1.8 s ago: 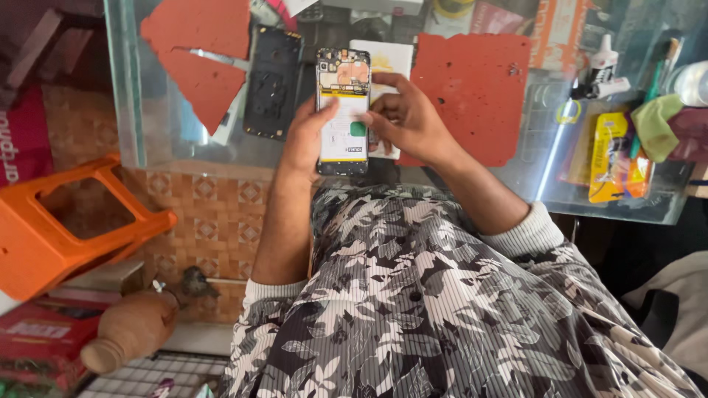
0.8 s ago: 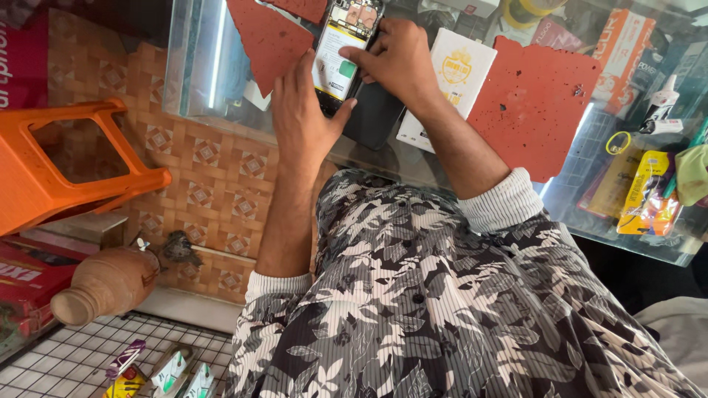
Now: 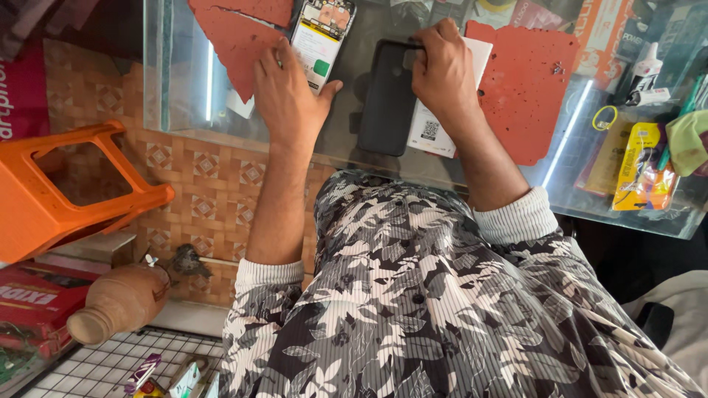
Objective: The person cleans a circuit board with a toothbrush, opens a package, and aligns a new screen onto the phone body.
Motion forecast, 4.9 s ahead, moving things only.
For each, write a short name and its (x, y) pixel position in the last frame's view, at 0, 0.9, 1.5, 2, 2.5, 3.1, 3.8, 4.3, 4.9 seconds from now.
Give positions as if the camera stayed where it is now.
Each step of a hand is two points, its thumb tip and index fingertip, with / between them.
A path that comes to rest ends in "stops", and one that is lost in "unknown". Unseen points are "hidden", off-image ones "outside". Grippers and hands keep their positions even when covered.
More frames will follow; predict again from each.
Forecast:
opened smartphone with exposed battery: (319, 40) (362, 73) (370, 90) (394, 238) (348, 166) (259, 89) (246, 88) (247, 91) (258, 94)
flat white box with yellow logo: (448, 97) (411, 86) (514, 70) (519, 144) (447, 233) (343, 114) (305, 99) (318, 112) (318, 112)
left hand: (336, 85)/(280, 40) (371, 111)/(326, 69) (367, 120)/(325, 95) (380, 267)/(335, 222) (352, 178)/(313, 150) (299, 110)/(257, 74) (295, 115)/(255, 74) (293, 119)/(264, 79) (294, 122)/(268, 82)
right hand: (423, 54)/(417, 36) (420, 50)/(427, 17) (543, 56)/(552, 45) (546, 121)/(547, 109) (446, 212)/(429, 204) (363, 103)/(379, 92) (298, 79)/(317, 55) (273, 23)/(297, 12) (278, 36)/(296, 15)

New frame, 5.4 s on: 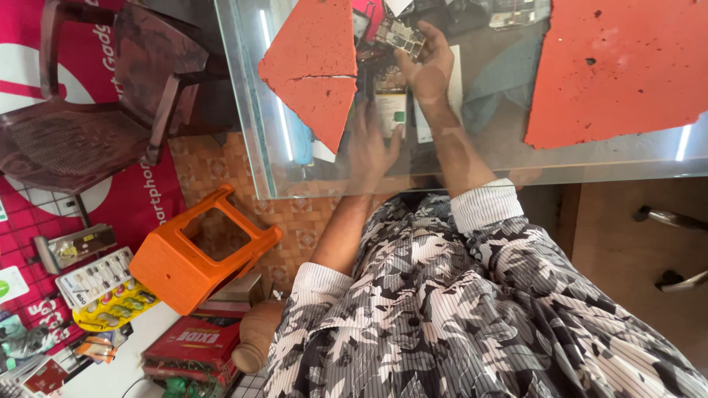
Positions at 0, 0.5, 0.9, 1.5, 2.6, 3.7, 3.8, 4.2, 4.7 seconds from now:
circuit board with silver shields: (398, 36) (508, 189) (632, 166) (564, 101) (582, 115) stops
circuit board with copper patch: hidden hidden hidden (616, 136) (700, 94) stops
green toothbrush: outside outside outside outside hidden (623, 136) (629, 148) (640, 132) (631, 146)
left hand: (401, 126)/(375, 102) (406, 191)/(407, 181) (454, 234)/(459, 227) (530, 127)/(527, 76) (576, 145)/(550, 105) (570, 138)/(549, 106) stops
right hand: (396, 51)/(417, 22) (513, 205)/(522, 178) (628, 188)/(656, 141) (564, 123)/(579, 76) outside (611, 167)/(600, 122) (620, 177)/(605, 131) (619, 161)/(614, 113) (620, 172)/(606, 128)

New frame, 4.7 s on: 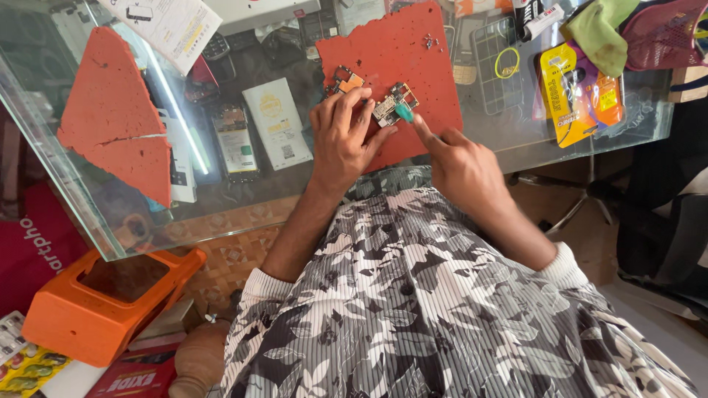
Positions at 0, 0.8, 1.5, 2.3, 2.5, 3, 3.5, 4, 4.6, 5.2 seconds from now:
circuit board with silver shields: (395, 105) (416, 156) (421, 180) (421, 181) (417, 175) (399, 112) (389, 112) stops
green toothbrush: (426, 133) (504, 118) (524, 135) (526, 132) (517, 122) (449, 88) (422, 121) (399, 137) (394, 135) (413, 144)
left hand: (394, 133)/(370, 105) (415, 198)/(377, 142) (415, 245)/(377, 177) (414, 248)/(377, 184) (412, 238)/(373, 174) (399, 146)/(376, 104) (387, 139)/(366, 106) (382, 135)/(367, 105) (389, 145)/(363, 106) (388, 136)/(364, 110)
right hand: (438, 155)/(417, 118) (472, 147)/(463, 148) (486, 166)/(473, 177) (486, 163)/(475, 171) (482, 155)/(469, 164) (433, 101)/(431, 115) (434, 141)/(418, 105) (416, 157)/(391, 123) (409, 156)/(389, 120) (423, 164)/(406, 129)

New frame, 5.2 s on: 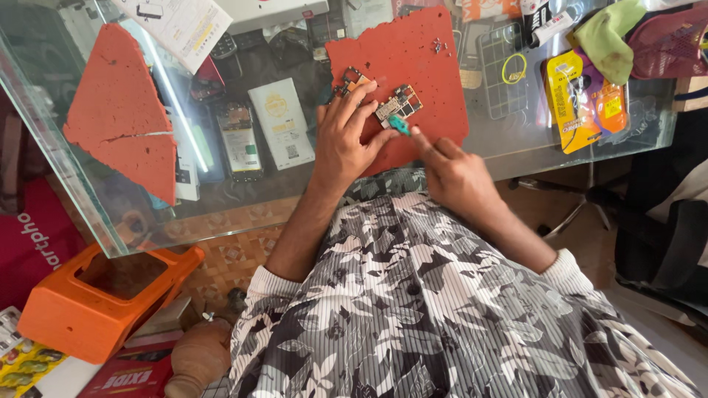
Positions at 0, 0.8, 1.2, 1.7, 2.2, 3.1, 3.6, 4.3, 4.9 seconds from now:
green toothbrush: (423, 143) (402, 125) (403, 130) (416, 123) (424, 129) (433, 112) (424, 107) (430, 107) (446, 136)
left hand: (397, 134)/(373, 107) (395, 131)/(368, 96) (397, 131)/(367, 93) (398, 129)/(379, 99) (397, 130)/(378, 97) (399, 123)/(390, 96) stops
right hand: (431, 162)/(415, 127) (413, 148)/(394, 110) (415, 152)/(397, 115) (427, 147)/(412, 107) (433, 152)/(419, 112) (439, 134)/(428, 95) (430, 132)/(421, 92) (436, 130)/(428, 89) (449, 156)/(441, 118)

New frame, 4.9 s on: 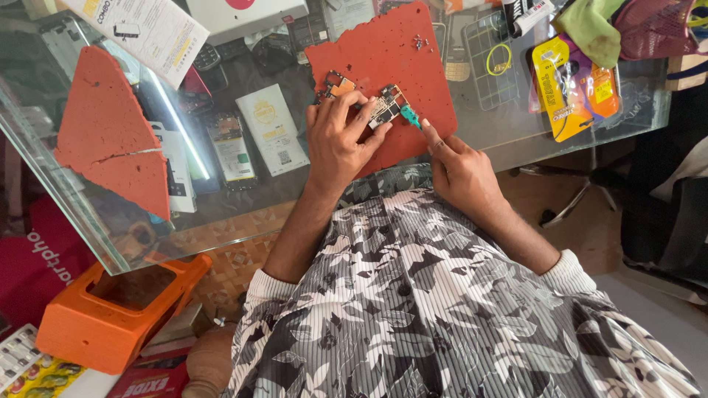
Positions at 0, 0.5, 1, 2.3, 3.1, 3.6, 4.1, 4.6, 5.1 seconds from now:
green toothbrush: (431, 137) (411, 139) (392, 137) (393, 129) (394, 128) (420, 119) (408, 140) (405, 137) (412, 116)
left hand: (388, 126)/(374, 101) (374, 138)/(374, 98) (371, 136)/(345, 73) (373, 131)/(342, 73) (377, 132)/(345, 73) (377, 129)/(364, 86) (383, 145)/(366, 88) (383, 131)/(371, 87) (384, 128)/(378, 101)
right hand: (436, 156)/(424, 119) (425, 161)/(404, 123) (409, 163)/(385, 125) (407, 149)/(386, 116) (407, 146)/(386, 114) (427, 139)/(413, 101) (420, 164)/(401, 127) (415, 158)/(395, 124) (420, 139)/(406, 97)

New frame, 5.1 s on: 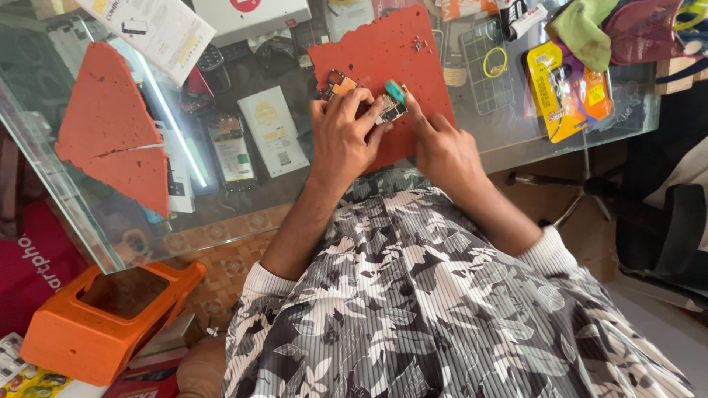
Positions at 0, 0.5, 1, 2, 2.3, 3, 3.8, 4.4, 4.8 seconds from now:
circuit board with silver shields: (391, 106) (393, 101) (394, 101) (395, 101) (393, 102) (397, 101) (396, 110) (368, 57) (373, 57)
circuit board with copper patch: (340, 85) (340, 85) (340, 85) (340, 85) (340, 85) (340, 85) (340, 85) (335, 102) (362, 112)
green toothbrush: (416, 114) (429, 117) (430, 136) (402, 130) (437, 98) (476, 92) (494, 60) stops
left hand: (389, 125)/(383, 98) (388, 124)/(382, 97) (391, 126)/(383, 97) (385, 132)/(367, 72) (386, 128)/(364, 72) (395, 129)/(384, 95) (365, 101)/(362, 97) (346, 114)/(323, 94) (356, 118)/(357, 103)
right hand: (424, 136)/(411, 94) (435, 144)/(426, 100) (433, 159)/(423, 118) (417, 149)/(395, 113) (441, 121)/(431, 79) (470, 112)/(468, 74) (412, 107)/(408, 84) (391, 101)/(386, 42) (546, 28)/(561, 6)

